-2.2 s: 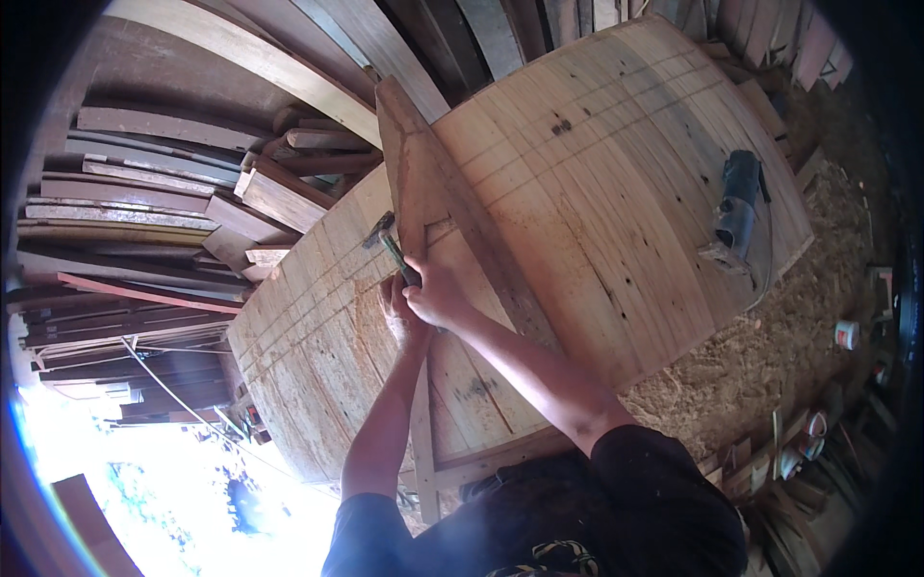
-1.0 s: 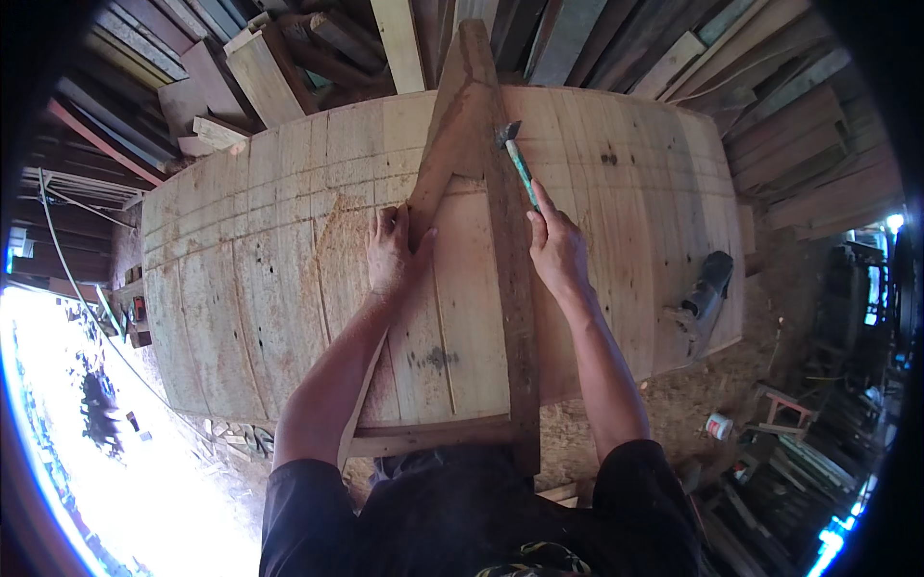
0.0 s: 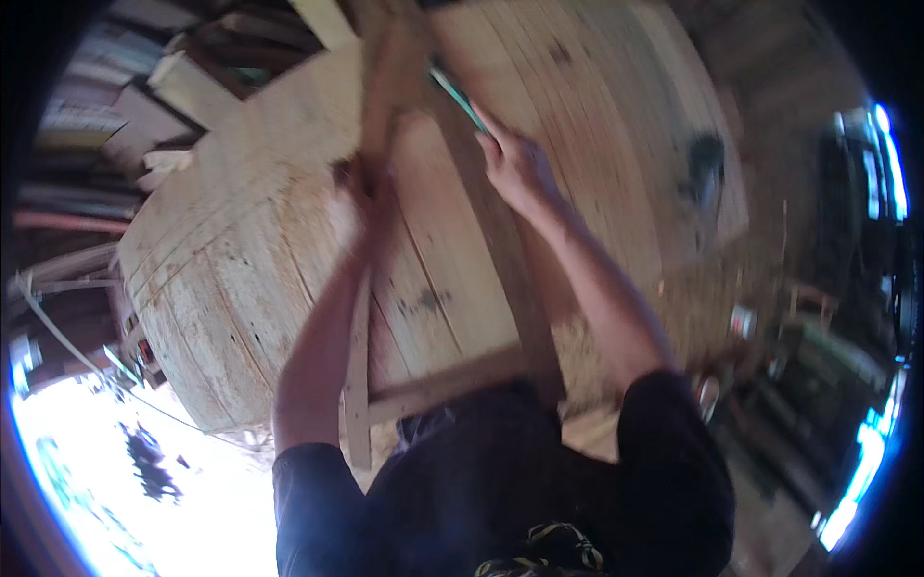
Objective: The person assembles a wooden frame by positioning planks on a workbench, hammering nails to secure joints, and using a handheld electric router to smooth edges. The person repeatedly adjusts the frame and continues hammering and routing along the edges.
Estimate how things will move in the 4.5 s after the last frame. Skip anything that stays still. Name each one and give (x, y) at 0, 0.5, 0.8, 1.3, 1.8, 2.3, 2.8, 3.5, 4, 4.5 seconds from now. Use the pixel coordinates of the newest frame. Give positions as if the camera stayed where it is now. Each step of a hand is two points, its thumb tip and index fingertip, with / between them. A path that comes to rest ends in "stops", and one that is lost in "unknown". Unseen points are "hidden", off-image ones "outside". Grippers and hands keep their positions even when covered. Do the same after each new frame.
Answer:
hammer with green and black handle: (458, 98) (585, 342) (562, 354) (573, 351) (558, 326) (576, 335) (559, 322) (544, 258) (530, 254) (548, 264)
left hand: (385, 172)/(363, 159) (370, 190)/(322, 159) (468, 365)/(468, 314) (452, 349)/(472, 314) (463, 344)/(484, 310) stops
right hand: (481, 138)/(476, 104) (582, 370)/(575, 378) (564, 382)/(560, 383) (575, 386)/(579, 360) (572, 355)/(576, 330) (574, 365)/(586, 340) (569, 353)/(577, 326) (550, 292)/(557, 258) (546, 290)/(547, 256) (558, 298)/(567, 269)

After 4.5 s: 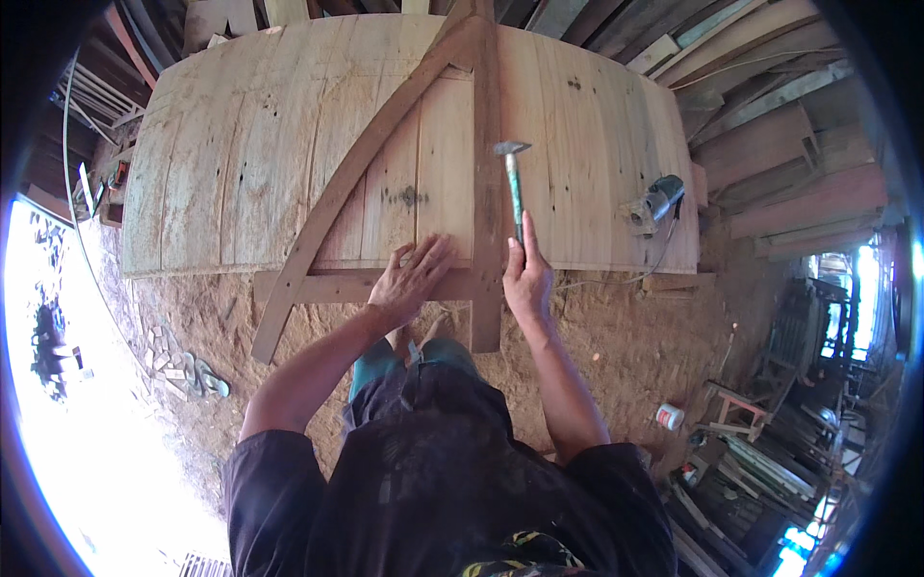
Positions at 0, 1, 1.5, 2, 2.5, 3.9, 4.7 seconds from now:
hammer with green and black handle: (515, 190) (595, 153) stops
blue handheld electric router: (655, 203) (644, 191) (662, 246) (641, 299) (590, 335) (563, 279) (563, 267)
left hand: (417, 283)/(452, 249) (393, 294)/(425, 248) (587, 215)/(569, 206) (641, 267)/(635, 257) (604, 293)/(601, 282) (485, 139)/(465, 112) (488, 138)/(474, 108)
right hand: (513, 239)/(528, 210) (622, 183)/(629, 191) (615, 279)/(616, 249) (568, 336)/(575, 297) (530, 371)/(539, 331) (532, 277)/(534, 249) (496, 262)/(533, 236)

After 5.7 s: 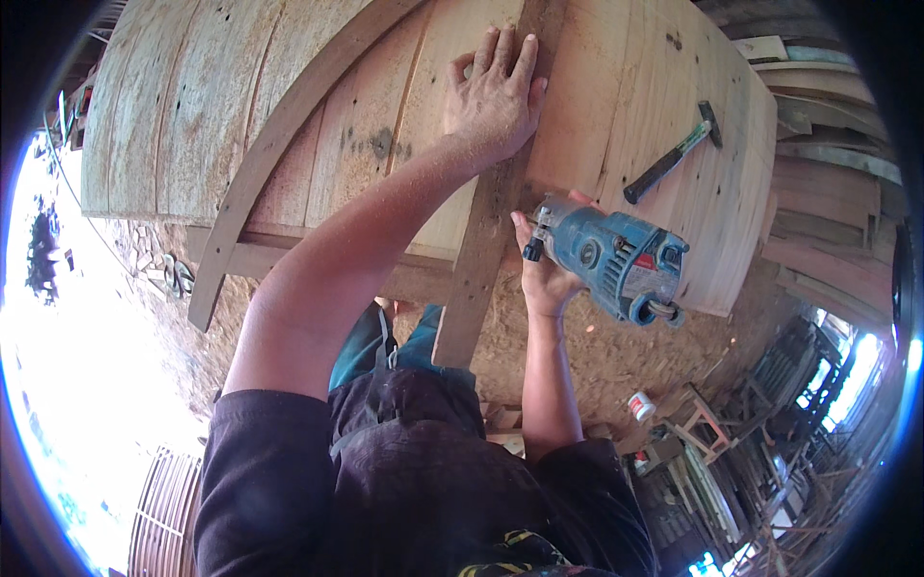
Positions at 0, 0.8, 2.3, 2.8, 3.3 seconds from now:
blue handheld electric router: (606, 257) (630, 196) (673, 67) (684, 36) (682, 12)
left hand: (540, 82)/(530, 36) (541, 84)/(532, 39) (545, 101)/(539, 48) (537, 109)/(540, 45) (550, 103)/(545, 49)
right hand: (509, 216)/(579, 197) (528, 165)/(599, 146) (583, 51)/(627, 43) (595, 30)/(627, 21) (600, 7)/(628, 1)

